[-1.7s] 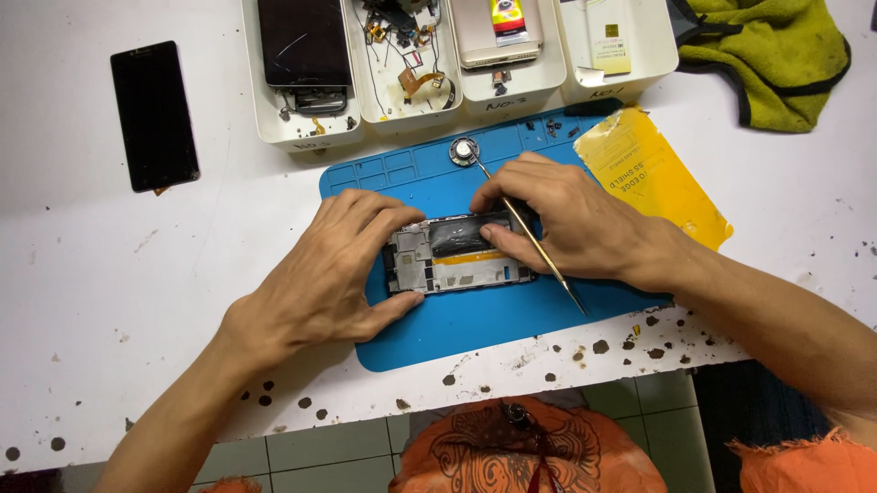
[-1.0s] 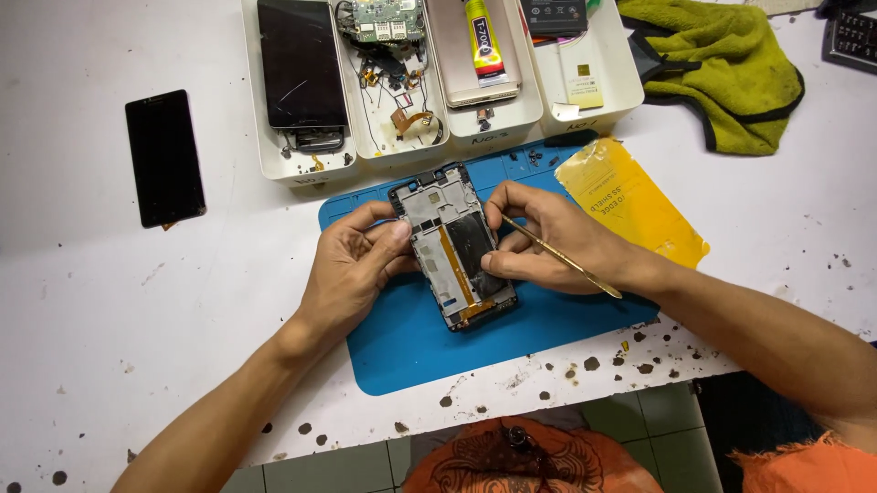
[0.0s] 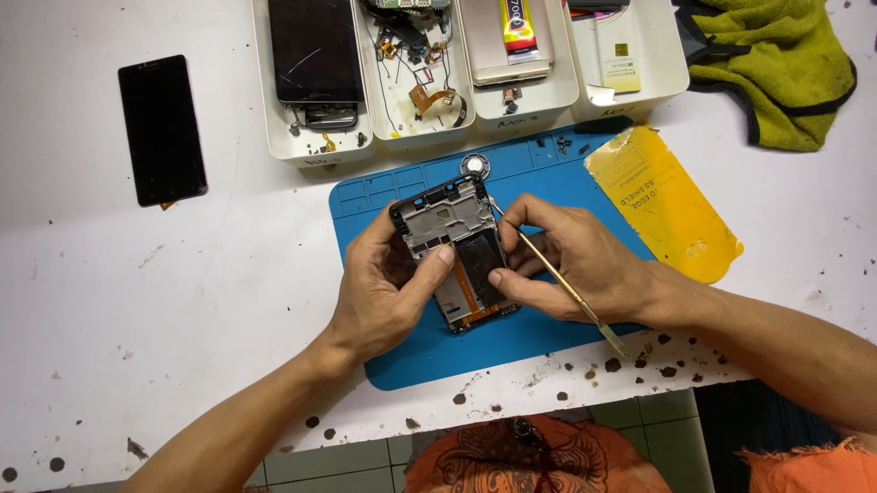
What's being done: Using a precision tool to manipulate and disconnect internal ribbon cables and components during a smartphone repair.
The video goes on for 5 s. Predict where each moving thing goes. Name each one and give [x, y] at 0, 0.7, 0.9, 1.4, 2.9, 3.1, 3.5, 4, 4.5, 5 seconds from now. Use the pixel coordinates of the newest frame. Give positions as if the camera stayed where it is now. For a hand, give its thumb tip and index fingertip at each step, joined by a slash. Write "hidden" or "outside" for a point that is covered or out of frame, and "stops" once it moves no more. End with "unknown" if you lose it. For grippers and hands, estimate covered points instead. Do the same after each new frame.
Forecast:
opened smartphone chassis with orange ribbon cable: [455, 253] [452, 255] [450, 258] [461, 254] [451, 274] stops
gold metal pry tool: [556, 275] [554, 276] [552, 279] [555, 278] [606, 152] [536, 140] [520, 117] [511, 122] [517, 127] [516, 134]
left hand: [451, 241]/[456, 220] [449, 243]/[449, 232] [448, 249]/[447, 232] [441, 240]/[439, 230] [470, 266]/[455, 229] stops
right hand: [497, 279]/[504, 249] [495, 277]/[500, 249] [494, 282]/[499, 254] [493, 284]/[506, 256] [521, 180]/[457, 213] [455, 212]/[444, 204] [457, 204]/[449, 163] [452, 212]/[452, 180] [453, 218]/[458, 193] [454, 223]/[461, 203]

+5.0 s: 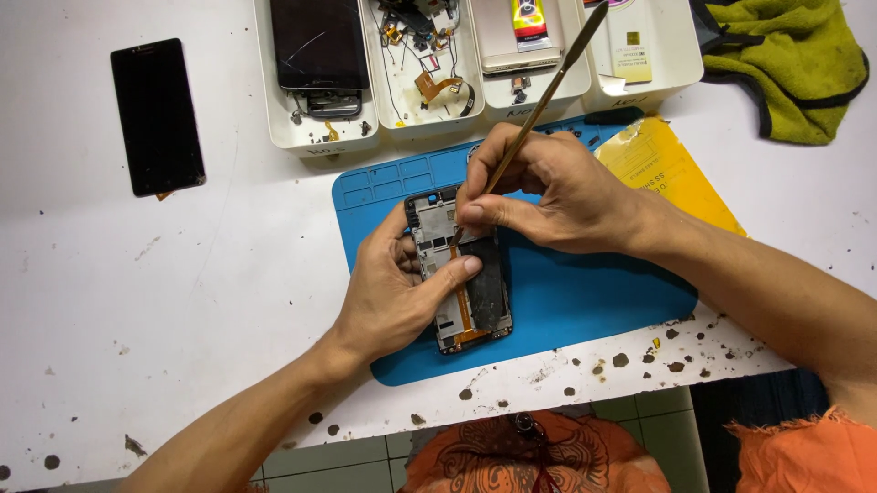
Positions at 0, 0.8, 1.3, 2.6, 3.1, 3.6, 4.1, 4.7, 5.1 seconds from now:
opened smartphone chassis with orange ribbon cable: [458, 268] [459, 271] [447, 250] [476, 250] [482, 251] stops
gold metal pry tool: [530, 122] [528, 119] [551, 153] [504, 226] [537, 168] [515, 136] [513, 140] [541, 126] [554, 255]
left hand: [477, 259]/[462, 219] [479, 263]/[462, 217] [466, 246]/[443, 202] [459, 241]/[454, 239] [464, 225]/[466, 224] [459, 228]/[464, 222] [458, 240]/[461, 227] [467, 234]/[463, 218] [455, 235]/[461, 226]
right hand: [465, 215]/[472, 194] [466, 212]/[476, 195] [522, 188]/[533, 201] [505, 233]/[503, 228] [525, 194]/[475, 245] [546, 139]/[532, 137] [536, 129]/[545, 139] [554, 118]/[527, 103] [521, 285]/[537, 229]

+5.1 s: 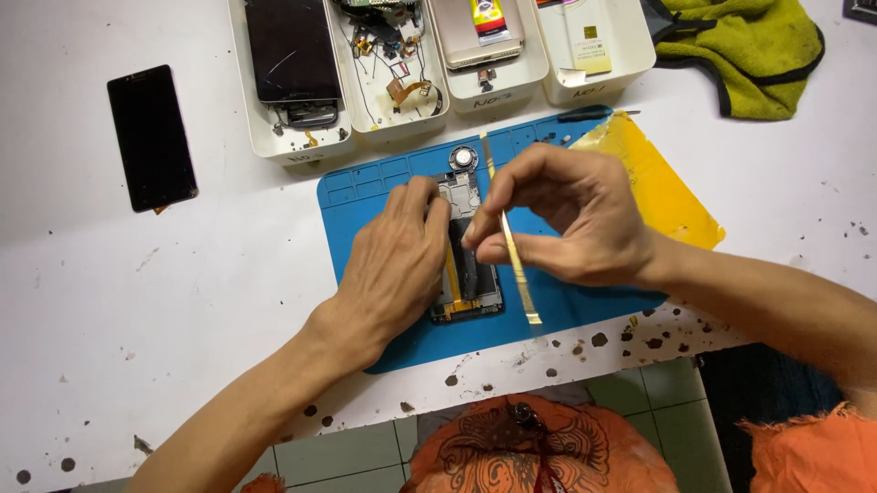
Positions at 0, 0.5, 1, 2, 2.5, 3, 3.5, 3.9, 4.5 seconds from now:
gold metal pry tool: [508, 236] [524, 176] [535, 184] [551, 203] [551, 201] [550, 197] [550, 185] stops
right hand: [481, 266]/[490, 212] [487, 202]/[473, 210] [499, 205]/[490, 200] [497, 215]/[535, 208] [493, 216]/[533, 204] [493, 213]/[532, 203] [498, 205]/[533, 191] stops

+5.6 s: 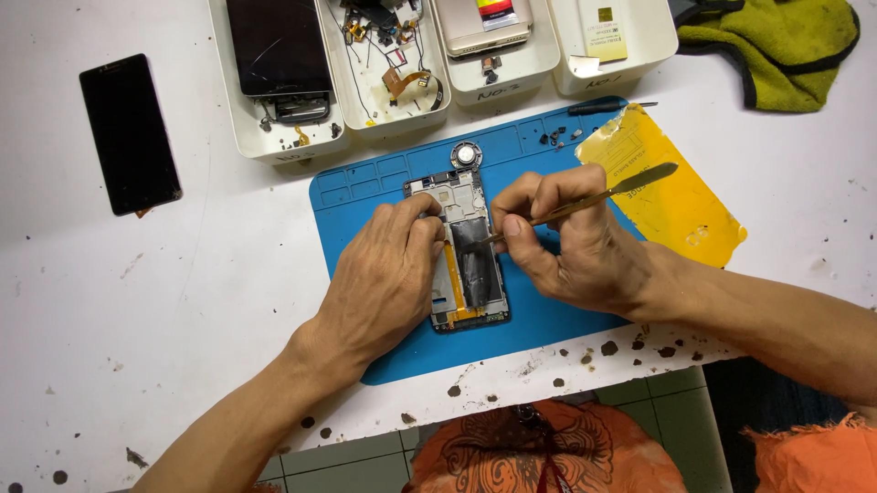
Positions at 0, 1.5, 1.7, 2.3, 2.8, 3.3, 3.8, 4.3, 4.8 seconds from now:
gold metal pry tool: [571, 208] [568, 202] [569, 200] [570, 201] [571, 196] [555, 160] [556, 169] [554, 180] [548, 174]
left hand: [433, 234]/[433, 234] [442, 240]/[439, 238] [440, 242]/[440, 237] [443, 246]/[439, 238] [441, 250]/[438, 247] [450, 248]/[437, 251] [439, 249]/[432, 256] [433, 253]/[433, 258] [431, 254]/[438, 252]
right hand: [508, 227]/[546, 214] [495, 234]/[541, 214] [494, 234]/[543, 214] [495, 232]/[545, 214] [494, 229]/[541, 208] [482, 211]/[510, 158] [486, 203]/[518, 170] [486, 221]/[513, 177] [485, 214]/[509, 171]

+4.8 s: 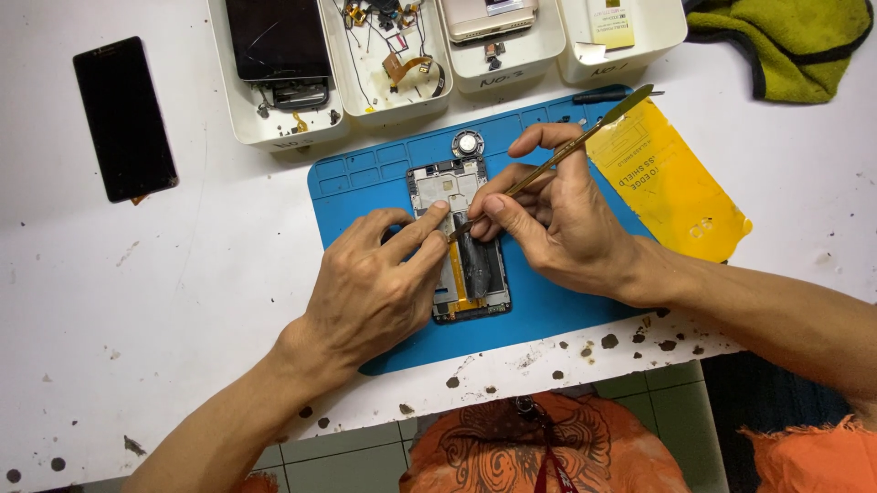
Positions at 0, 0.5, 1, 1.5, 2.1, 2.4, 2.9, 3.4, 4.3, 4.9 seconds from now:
left hand: [431, 244]/[438, 242] [435, 238]/[433, 245] [446, 251]/[449, 221] [433, 232]/[438, 235] [442, 236]/[442, 239] [438, 236]/[443, 237] [446, 232]/[451, 235] [450, 233]/[450, 238] [450, 235]/[450, 238] [451, 241]/[449, 244]
right hand: [486, 204]/[512, 159] [487, 198]/[509, 155] [487, 197]/[506, 155] [487, 194]/[508, 156] [491, 188]/[495, 177] [485, 179]/[483, 192] [496, 176]/[484, 200] [498, 184]/[490, 196] stops

